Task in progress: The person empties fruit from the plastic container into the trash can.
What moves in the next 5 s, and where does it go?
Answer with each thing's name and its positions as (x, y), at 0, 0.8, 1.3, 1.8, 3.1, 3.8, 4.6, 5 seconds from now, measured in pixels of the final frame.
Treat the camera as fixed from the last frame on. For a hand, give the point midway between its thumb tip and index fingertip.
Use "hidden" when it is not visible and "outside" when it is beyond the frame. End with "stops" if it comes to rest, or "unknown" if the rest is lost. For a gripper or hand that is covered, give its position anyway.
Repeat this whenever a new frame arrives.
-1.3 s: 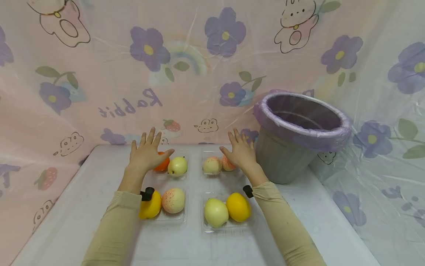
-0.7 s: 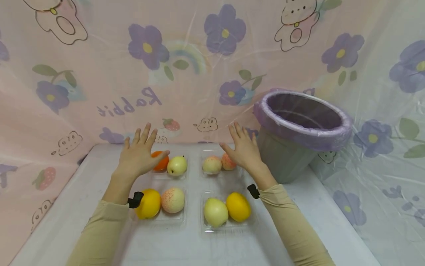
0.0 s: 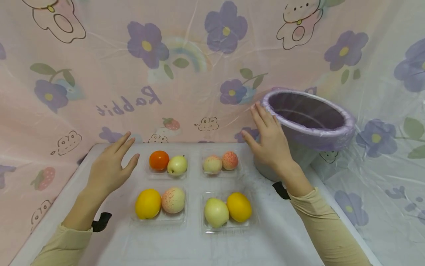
clear plastic container: (160, 208) (160, 208) (160, 208) (160, 208) (159, 206) (157, 204) (159, 197) (165, 185)
yellow lemon: (148, 204) (148, 204) (148, 204) (148, 204) (148, 204) (146, 203) (148, 194) (154, 184)
large speckled peach: (173, 200) (173, 200) (173, 200) (173, 200) (173, 200) (172, 199) (174, 190) (180, 177)
left hand: (136, 148) (125, 177) (132, 185) (138, 186) (142, 186) (139, 183) (141, 173) (145, 162)
right hand: (250, 120) (326, 112) (344, 119) (345, 122) unknown

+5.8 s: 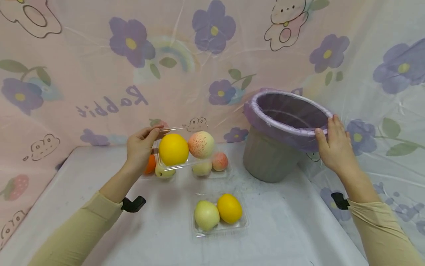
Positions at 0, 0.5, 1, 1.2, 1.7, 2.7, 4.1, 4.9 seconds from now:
clear plastic container: (186, 150) (206, 121) (236, 99) (252, 93) (277, 91) (285, 99) (287, 98) (277, 97)
yellow lemon: (173, 149) (193, 120) (220, 96) (235, 90) (266, 86) (281, 99) hidden hidden
large speckled peach: (201, 145) (222, 118) (249, 97) (264, 91) (289, 88) (296, 98) hidden hidden
left hand: (163, 127) (181, 97) (207, 72) (223, 66) (254, 61) (284, 71) (288, 66) (246, 67)

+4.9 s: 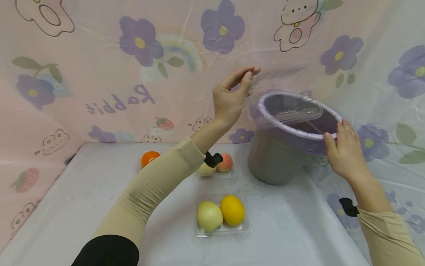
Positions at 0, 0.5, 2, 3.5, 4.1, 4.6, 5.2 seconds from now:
clear plastic container: (286, 100) (241, 122) (150, 199) (159, 212) stops
left hand: (255, 69) (207, 96) (139, 178) (148, 161) (199, 166) (215, 186) (215, 196)

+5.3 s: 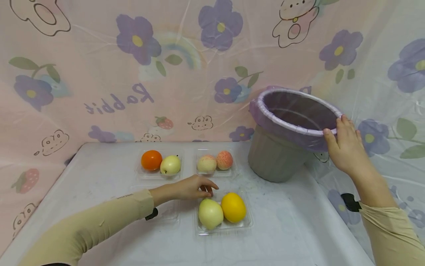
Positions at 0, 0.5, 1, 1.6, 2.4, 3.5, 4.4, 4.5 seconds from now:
clear plastic container: (224, 213) (224, 214) (223, 213) (226, 211) (229, 187) (239, 120) (285, 96) (288, 95)
pale green pear: (211, 213) (210, 214) (210, 212) (214, 210) (216, 188) (223, 124) (271, 95) (274, 94)
yellow lemon: (234, 207) (233, 208) (234, 208) (237, 207) (240, 182) (248, 112) (295, 89) (297, 88)
left hand: (216, 195) (215, 195) (217, 192) (220, 189) (220, 165) (220, 98) (266, 68) (269, 68)

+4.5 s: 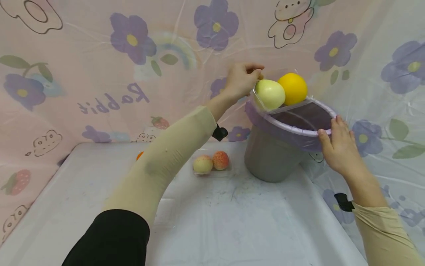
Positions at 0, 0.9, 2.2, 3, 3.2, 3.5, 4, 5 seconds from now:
clear plastic container: (283, 95) (291, 99) (290, 98) (273, 102) (261, 105) (242, 126) (230, 161) (220, 201)
pale green pear: (270, 95) (283, 99) hidden hidden hidden hidden hidden hidden
yellow lemon: (292, 89) (301, 89) hidden hidden hidden hidden hidden hidden
left hand: (264, 68) (290, 71) (285, 64) (242, 80) (231, 89) (219, 110) (216, 143) (216, 181)

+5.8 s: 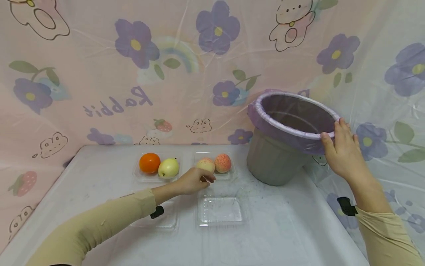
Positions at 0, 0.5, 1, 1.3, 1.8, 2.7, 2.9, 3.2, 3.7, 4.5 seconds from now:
clear plastic container: (215, 166) (215, 166) (215, 166) (215, 166) (213, 164) (214, 162) (214, 160) (213, 157) (215, 146) (210, 123)
pale yellow peach: (205, 165) (205, 165) (205, 165) (205, 165) (205, 165) (206, 162) (207, 159) (206, 157) (208, 147) (203, 126)
small red peach: (222, 163) (222, 163) (222, 163) (222, 163) (223, 162) (223, 162) (224, 159) (223, 156) (227, 144) (222, 119)
left hand: (213, 184) (209, 153) (204, 144) (205, 149) (203, 152) (207, 146) (206, 144) (205, 141) (205, 131) (194, 110)

